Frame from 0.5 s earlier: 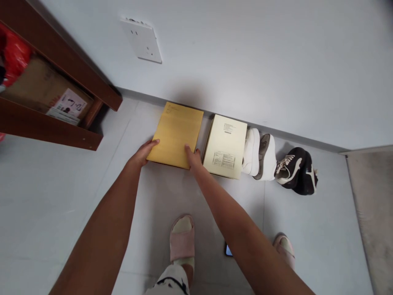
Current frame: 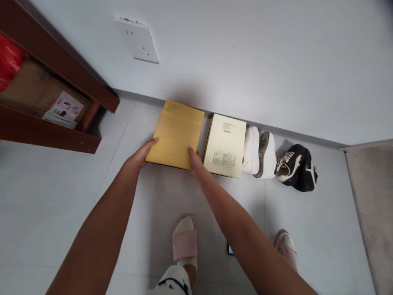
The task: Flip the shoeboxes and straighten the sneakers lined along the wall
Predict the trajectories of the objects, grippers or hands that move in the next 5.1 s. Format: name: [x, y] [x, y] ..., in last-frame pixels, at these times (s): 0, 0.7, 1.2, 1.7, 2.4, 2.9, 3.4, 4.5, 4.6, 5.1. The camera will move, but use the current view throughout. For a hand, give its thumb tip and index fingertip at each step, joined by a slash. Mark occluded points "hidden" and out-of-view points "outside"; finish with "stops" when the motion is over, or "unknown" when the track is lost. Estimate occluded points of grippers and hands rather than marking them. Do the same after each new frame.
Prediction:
left hand: [159, 139]/[162, 141] [141, 139]/[154, 140] [151, 142]/[162, 143] [167, 156]/[167, 156] [147, 148]/[147, 145] [151, 147]/[150, 143] [156, 146]/[147, 138] [201, 156]/[202, 155] [202, 156]/[203, 156] [213, 159]/[211, 155]
right hand: [189, 146]/[188, 147] [167, 147]/[178, 137] [179, 150]/[188, 138] [190, 153]/[195, 141] [176, 155]/[187, 147] [182, 156]/[185, 149] [209, 158]/[215, 145] [234, 161]/[237, 156] [231, 162]/[233, 156] [234, 160]/[230, 153]

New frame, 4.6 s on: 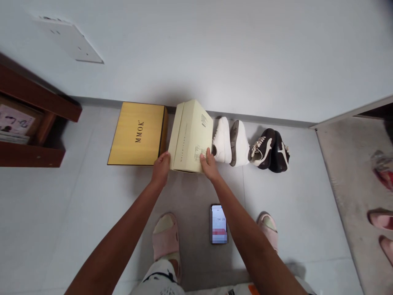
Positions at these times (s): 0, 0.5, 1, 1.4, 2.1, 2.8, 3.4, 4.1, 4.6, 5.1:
white sneaker: [222, 140] [222, 140] [222, 140] [222, 140] [222, 140] [221, 139] [223, 138] [218, 135] stops
white sneaker: [239, 143] [239, 143] [239, 143] [239, 143] [239, 143] [238, 143] [246, 140] [234, 137] stops
left hand: [169, 154]/[173, 154] [178, 155]/[179, 152] [181, 156]/[184, 157] [173, 159]/[172, 156] [171, 154]/[167, 147] [224, 158]/[216, 149] [229, 159]/[226, 152] [225, 152]/[225, 150] [228, 150]/[229, 148] [263, 170]/[256, 160]
right hand: [200, 155]/[207, 149] [198, 153]/[200, 146] [211, 154]/[214, 142] [205, 154]/[206, 146] [199, 152]/[200, 147] [237, 167]/[243, 157] [237, 159]/[241, 159] [232, 157]/[230, 154] [246, 157]/[246, 153] [277, 172]/[281, 167]

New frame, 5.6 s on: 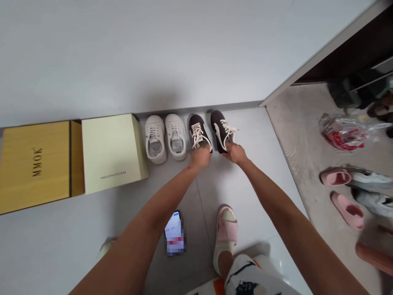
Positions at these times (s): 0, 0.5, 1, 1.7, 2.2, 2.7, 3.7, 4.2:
yellow MMOK shoebox: [39, 164] [39, 164] [39, 164] [39, 164] [39, 164] [39, 164] [17, 168] [26, 174]
black sneaker with white stripe: [222, 131] [214, 129] [214, 129] [215, 132] stops
left hand: [210, 156]/[207, 151] [205, 150]/[205, 147] [208, 148]/[208, 144] [119, 227]/[114, 242] [91, 184]/[100, 176] [100, 211]/[110, 186] outside [77, 210]/[56, 202]
right hand: [223, 155]/[225, 151] [215, 151]/[215, 146] [215, 149]/[216, 144] [189, 227]/[184, 220] [136, 169]/[141, 167] [115, 174]/[145, 154] [45, 189]/[57, 184] unknown

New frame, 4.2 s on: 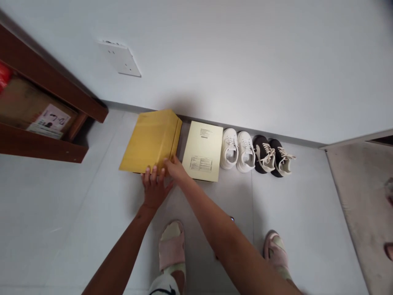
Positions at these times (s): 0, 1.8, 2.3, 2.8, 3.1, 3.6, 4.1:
yellow MMOK shoebox: [152, 142] [159, 135] stops
cream shoebox: [203, 151] [203, 151] [203, 151] [203, 151] [203, 151] [203, 151] [209, 143]
white sneaker: [229, 148] [236, 153] stops
black sneaker with white stripe: [263, 154] [263, 154] [270, 151] [280, 161] [276, 163] stops
black sneaker with white stripe: [281, 157] [281, 157] [294, 157] [292, 160] stops
left hand: [172, 180]/[161, 169] [237, 171]/[235, 158] [276, 163]/[275, 164] [285, 188]/[276, 173] [245, 215]/[255, 199] [163, 192]/[160, 183] [148, 191]/[147, 183]

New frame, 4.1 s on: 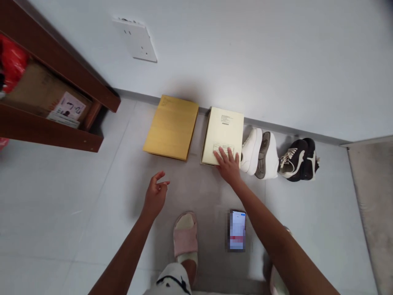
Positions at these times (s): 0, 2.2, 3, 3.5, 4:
yellow MMOK shoebox: [172, 128] [164, 127] [166, 122] [178, 125] [169, 126]
left hand: [164, 182]/[162, 174] [137, 132]/[143, 138] [146, 135]/[152, 135] [154, 142]/[156, 145] [146, 142]/[146, 139]

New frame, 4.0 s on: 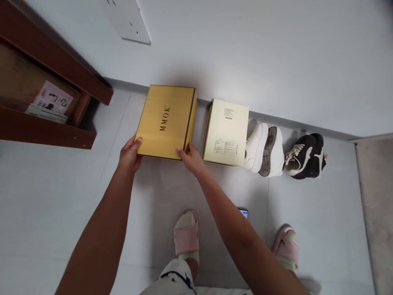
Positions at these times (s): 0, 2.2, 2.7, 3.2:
cream shoebox: [226, 133] [223, 132] [231, 135] [234, 137]
left hand: [143, 139]/[142, 135] [215, 150]/[207, 145] [226, 152]/[217, 144] [219, 152]/[218, 146]
right hand: [175, 148]/[181, 140] [230, 150]/[227, 144] unknown

